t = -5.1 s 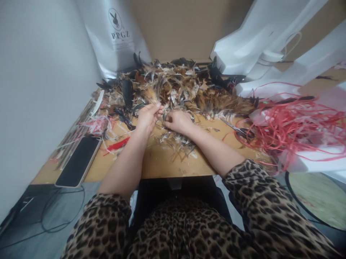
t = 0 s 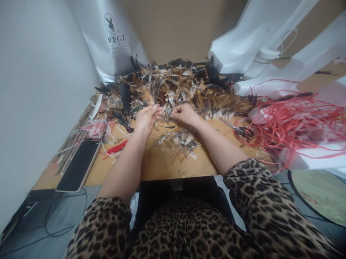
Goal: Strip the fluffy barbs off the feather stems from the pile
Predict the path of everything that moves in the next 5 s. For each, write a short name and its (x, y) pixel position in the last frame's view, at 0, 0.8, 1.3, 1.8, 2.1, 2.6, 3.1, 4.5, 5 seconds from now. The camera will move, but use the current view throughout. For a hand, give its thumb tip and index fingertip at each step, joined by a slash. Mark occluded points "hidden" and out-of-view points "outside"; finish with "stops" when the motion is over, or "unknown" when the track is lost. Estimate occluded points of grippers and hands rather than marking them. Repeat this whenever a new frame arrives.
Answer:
bunch of brown feathers: (149, 98) (155, 99) (153, 99) (153, 99) (152, 98) (158, 101) (162, 103) (158, 101) (160, 101)
fluffy tan feather: (168, 114) (172, 112) (176, 121) hidden hidden hidden hidden hidden hidden
gray-brown feather: hidden hidden hidden (168, 113) (169, 110) (172, 105) (171, 101) (165, 104) (169, 100)
left hand: (158, 105)/(159, 106) (163, 109)/(163, 110) (161, 108)/(162, 109) (161, 108)/(161, 108) (160, 108)/(161, 109) (164, 111)/(165, 111) (167, 115)/(169, 114) (164, 111)/(162, 111) (166, 112)/(166, 113)
right hand: (171, 115)/(173, 116) (177, 112)/(177, 112) (173, 114)/(175, 116) (171, 115)/(172, 116) (172, 110)/(173, 109) (177, 105)/(179, 104) (176, 105)/(177, 103) (166, 111)/(167, 109) (171, 104)/(174, 107)

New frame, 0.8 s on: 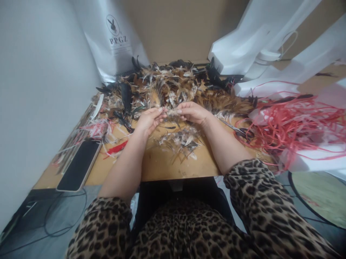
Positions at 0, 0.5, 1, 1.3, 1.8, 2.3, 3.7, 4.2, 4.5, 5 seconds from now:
bunch of brown feathers: (156, 99) (154, 99) (153, 99) (153, 99) (159, 102) (163, 104) (159, 102) (161, 102) (164, 103) (165, 103)
fluffy tan feather: (173, 112) (177, 122) hidden hidden hidden hidden hidden hidden hidden hidden
gray-brown feather: hidden hidden (169, 114) (170, 111) (172, 106) (172, 102) (166, 105) (170, 101) (170, 104) (170, 105)
left hand: (164, 110)/(164, 110) (162, 109)/(163, 109) (161, 108)/(162, 109) (161, 109)/(162, 109) (164, 112)/(166, 112) (167, 116)/(169, 114) (164, 111)/(163, 111) (167, 113)/(167, 113) (169, 114)/(170, 115) (170, 114)/(170, 116)
right hand: (178, 112)/(178, 113) (174, 114)/(176, 116) (171, 115)/(172, 116) (173, 111)/(174, 110) (178, 106)/(179, 104) (177, 105)/(178, 104) (167, 111)/(168, 109) (172, 105)/(175, 107) stops

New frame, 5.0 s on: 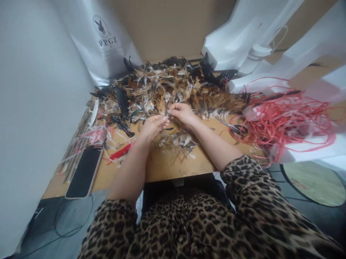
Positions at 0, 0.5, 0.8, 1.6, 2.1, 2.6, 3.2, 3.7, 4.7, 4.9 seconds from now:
bunch of brown feathers: (162, 107) (154, 105) (155, 105) (157, 107) (157, 106) (160, 108) (159, 108) (161, 109) (159, 108) (148, 104)
gray-brown feather: hidden hidden hidden (165, 108) (164, 109) (166, 109) (165, 110) (167, 110) (167, 110) (176, 107)
left hand: (167, 118)/(167, 119) (161, 115)/(162, 116) (161, 116)/(162, 117) (164, 118)/(166, 118) (164, 117)/(165, 117) (166, 118)/(167, 120) (167, 119)/(166, 120) (168, 120)/(168, 120) (166, 118)/(166, 120) (158, 112)/(158, 113)
right hand: (167, 110)/(170, 112) (179, 131)/(177, 130) (183, 135)/(180, 136) (167, 108)/(170, 111) (167, 113)/(169, 114) (168, 112)/(170, 115) (167, 112)/(169, 115) (166, 115)/(170, 116) (171, 111)/(172, 113) (179, 110)/(179, 111)

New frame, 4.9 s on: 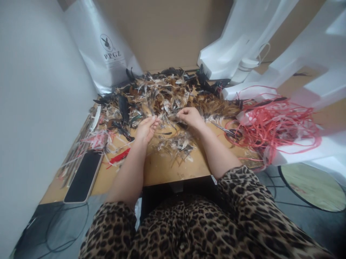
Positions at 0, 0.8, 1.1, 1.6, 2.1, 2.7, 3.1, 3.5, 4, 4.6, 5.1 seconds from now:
bunch of brown feathers: (148, 110) (153, 112) (155, 112) (152, 111) (156, 113) (161, 115) (151, 112) (151, 112) (156, 114) stops
curved dark feather: hidden (167, 118) (165, 123) (163, 117) (173, 113) (169, 114) hidden hidden hidden hidden hidden
pale fluffy feather: hidden hidden hidden hidden hidden hidden (167, 119) (168, 114) (171, 112) (168, 117) (172, 117)
left hand: (157, 118)/(157, 118) (160, 120)/(161, 120) (164, 121)/(165, 120) (158, 119)/(158, 117) (163, 122)/(164, 122) (167, 124)/(166, 126) (159, 119)/(159, 120) (158, 119)/(159, 120) (163, 121)/(163, 123) stops
right hand: (176, 115)/(177, 116) (171, 120)/(171, 121) (167, 125)/(169, 125) (165, 122)/(166, 120) (168, 118)/(169, 119) (168, 119)/(168, 121) (170, 121)/(172, 121) (170, 120)/(171, 121) (169, 121)/(172, 120) (166, 125)/(170, 125) (169, 120)/(173, 121)

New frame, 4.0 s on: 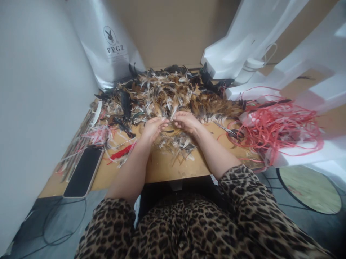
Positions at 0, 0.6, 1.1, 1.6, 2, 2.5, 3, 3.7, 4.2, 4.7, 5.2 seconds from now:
bunch of brown feathers: (158, 111) (161, 112) (160, 112) (164, 113) (158, 110) (153, 108) (153, 108) (157, 108) (161, 110) (163, 112) (165, 114)
pale fluffy feather: (174, 110) (171, 114) (175, 115) (171, 116) (172, 120) (169, 125) hidden hidden hidden hidden hidden
gray-brown feather: hidden hidden hidden hidden hidden hidden hidden (167, 121) (169, 116) (173, 114) (174, 112)
left hand: (166, 119)/(165, 121) (168, 120)/(166, 122) (167, 120)/(167, 121) (170, 123)/(170, 124) (165, 119)/(165, 121) (160, 115)/(159, 116) (160, 115)/(160, 117) (164, 117)/(164, 118) (168, 120)/(166, 122) (170, 123)/(167, 125) (171, 124)/(167, 126)
right hand: (172, 118)/(175, 118) (169, 123)/(172, 123) (172, 118)/(175, 119) (170, 120)/(173, 121) (175, 116)/(176, 116) (175, 119)/(174, 123) (170, 127)/(169, 125) (169, 124)/(170, 125) (170, 126)/(171, 127) (171, 128)/(172, 129) (171, 125)/(171, 126)

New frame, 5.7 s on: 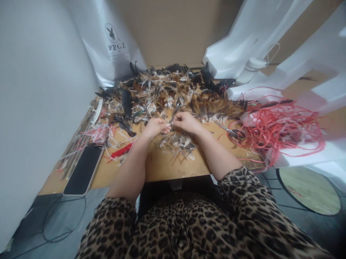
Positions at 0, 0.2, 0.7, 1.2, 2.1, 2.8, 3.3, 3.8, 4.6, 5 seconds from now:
bunch of brown feathers: (167, 114) (166, 113) (156, 105) (169, 113) (171, 113) (170, 112) (157, 108) (154, 108) (156, 109) (158, 108)
left hand: (172, 125)/(170, 127) (170, 123)/(169, 125) (163, 115)/(163, 117) (174, 125)/(172, 127) (173, 125)/(172, 128) (173, 123)/(172, 126) (164, 115)/(164, 118) (160, 114)/(161, 115) (163, 115)/(163, 116) (164, 116)/(165, 116)
right hand: (173, 123)/(173, 124) (173, 118)/(174, 118) (176, 109)/(177, 110) (170, 120)/(176, 122) (170, 119)/(173, 122) (171, 119)/(174, 120) (188, 120)/(190, 120) (179, 116)/(177, 115) (171, 126)/(173, 127) (175, 113)/(177, 115)

